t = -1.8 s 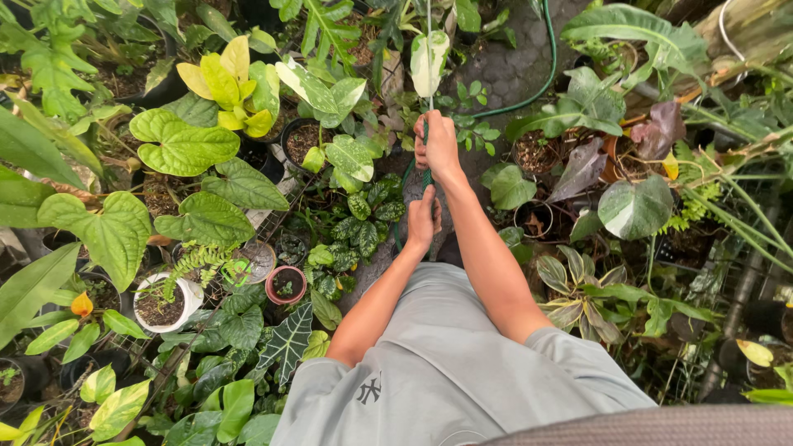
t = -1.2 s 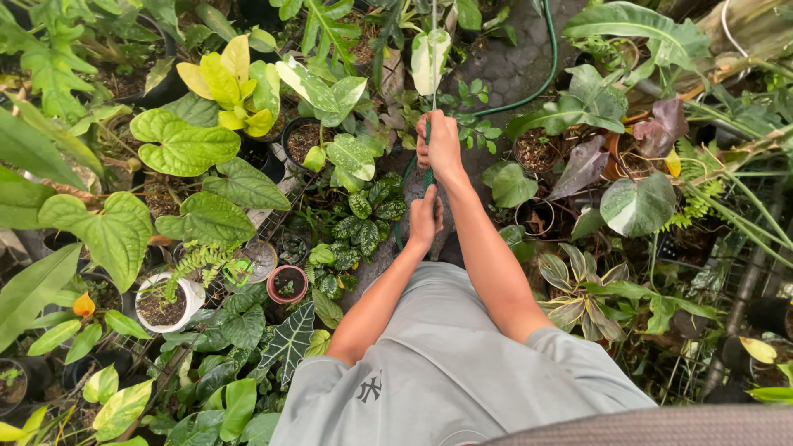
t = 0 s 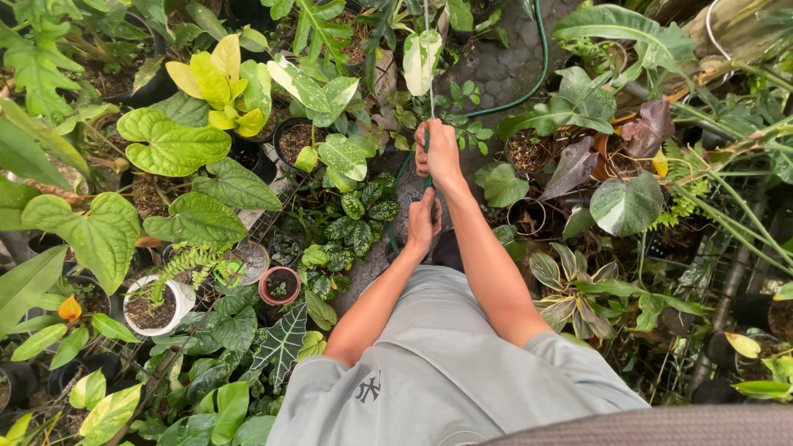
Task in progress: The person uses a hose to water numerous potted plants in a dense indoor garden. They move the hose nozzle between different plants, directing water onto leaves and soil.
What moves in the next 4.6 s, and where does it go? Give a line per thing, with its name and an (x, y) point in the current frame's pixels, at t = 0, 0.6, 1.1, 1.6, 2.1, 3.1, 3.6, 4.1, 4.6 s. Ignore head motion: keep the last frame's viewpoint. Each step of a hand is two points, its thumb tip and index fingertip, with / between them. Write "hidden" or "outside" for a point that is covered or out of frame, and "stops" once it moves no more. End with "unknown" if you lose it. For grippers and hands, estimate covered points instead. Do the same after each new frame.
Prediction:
green garden hose: (429, 182) (427, 179) (426, 176) (429, 177) (433, 176) (434, 176) (430, 177) (437, 183) (445, 180)
right hand: (430, 122)/(427, 143) (428, 119)/(425, 140) (428, 115)/(423, 137) (432, 115)/(427, 138) (437, 116)/(432, 137) (441, 115)/(435, 135) (437, 118)/(431, 139) (446, 123)/(439, 144) (454, 122)/(448, 142)

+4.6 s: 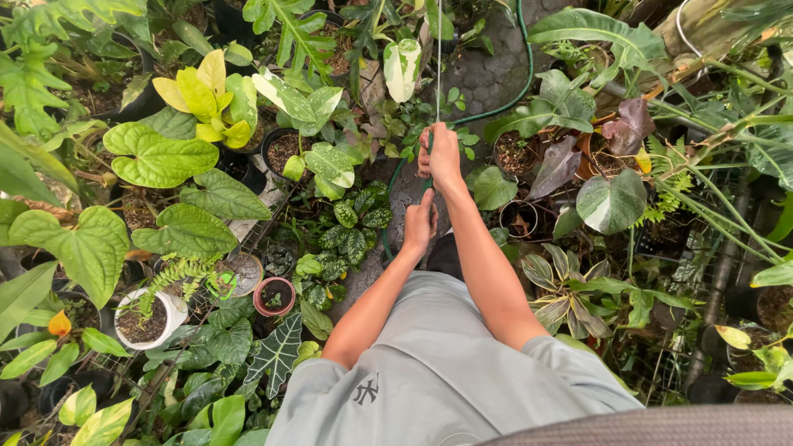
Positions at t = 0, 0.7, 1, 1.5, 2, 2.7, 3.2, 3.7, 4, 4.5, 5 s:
right hand: (434, 126)/(430, 145) (442, 133)/(437, 152) (447, 129)/(441, 148) (444, 131)/(438, 150) (446, 128)/(440, 147) (455, 129)/(446, 148) (459, 129)/(450, 146) (455, 129)/(445, 147) (451, 130)/(443, 148) stops

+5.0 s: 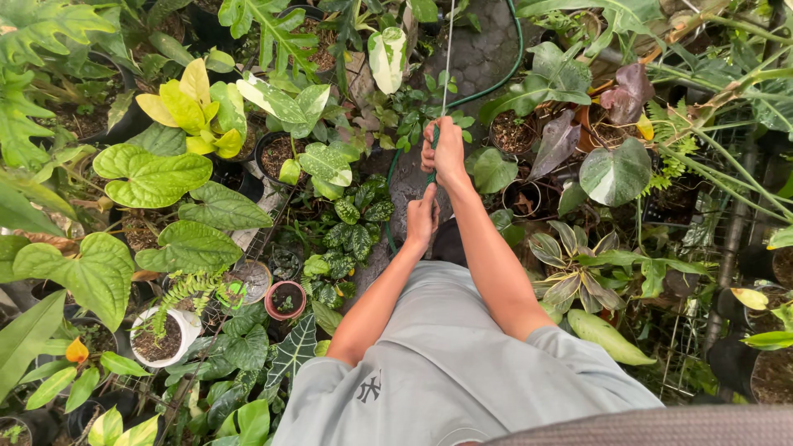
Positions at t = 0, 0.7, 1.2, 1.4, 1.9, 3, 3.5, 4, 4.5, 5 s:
green garden hose: (431, 177) (426, 174) (428, 172) (428, 177) (424, 176) (418, 173) (423, 150) (455, 99) (467, 119) (474, 124)
left hand: (430, 185)/(433, 214) (426, 182)/(429, 213) (427, 182)/(430, 211) (428, 184)/(431, 212) (425, 184)/(429, 214) (419, 183)/(426, 212) (424, 160)/(433, 189) (456, 109)/(462, 148) (465, 131)/(473, 162) (472, 135)/(481, 165)
right hand: (440, 119)/(434, 138) (431, 114)/(426, 135) (432, 115)/(427, 135) (435, 119)/(428, 139) (427, 117)/(423, 138) (417, 115)/(414, 135) (418, 88)/(416, 110) (450, 23)/(449, 52) (457, 52)/(460, 76) (467, 58)/(467, 82)

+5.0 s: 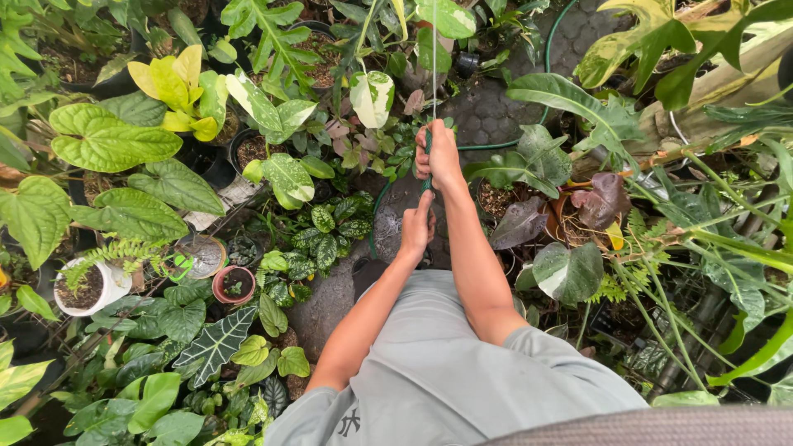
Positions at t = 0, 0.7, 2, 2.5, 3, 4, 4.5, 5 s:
green garden hose: (428, 185) (430, 190) (373, 206) (366, 199) (346, 213) (270, 239) (257, 245) (273, 199)
left hand: (427, 194)/(429, 224) (429, 197)/(429, 229) (377, 213)/(387, 242) (368, 208)/(375, 239) (351, 221)/(359, 252) (278, 244)/(303, 264) (266, 249)/(295, 265) (281, 204)/(312, 216)
right hand: (433, 123)/(427, 145) (435, 128)/(430, 150) (360, 152)/(360, 172) (356, 142)/(354, 163) (330, 157)/(331, 179) (226, 194)/(239, 214) (204, 212)/(221, 227) (217, 167)/(237, 181)

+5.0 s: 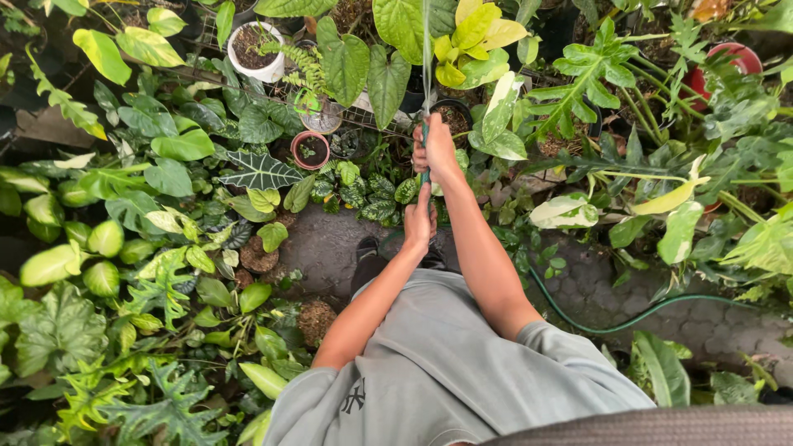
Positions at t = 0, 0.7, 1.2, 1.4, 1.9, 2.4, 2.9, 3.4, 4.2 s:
green garden hose: (425, 177) (453, 193) (467, 199) (468, 206) (465, 209) (463, 214) (460, 217) (459, 211) (458, 219)
left hand: (424, 185)/(427, 215) (451, 203)/(456, 235) (462, 207)/(471, 233) (444, 179)/(470, 180) (443, 157)/(454, 161) (440, 165)/(454, 163) (443, 171)/(453, 171) (454, 216)/(462, 238) (453, 223)/(463, 244)
right hand: (429, 117)/(425, 141) (453, 134)/(449, 156) (469, 137)/(466, 160) (472, 139)/(470, 163) (471, 147)/(469, 170) (467, 149)/(464, 175) (465, 155)/(463, 178) (460, 156)/(459, 178) (460, 169)/(461, 191)

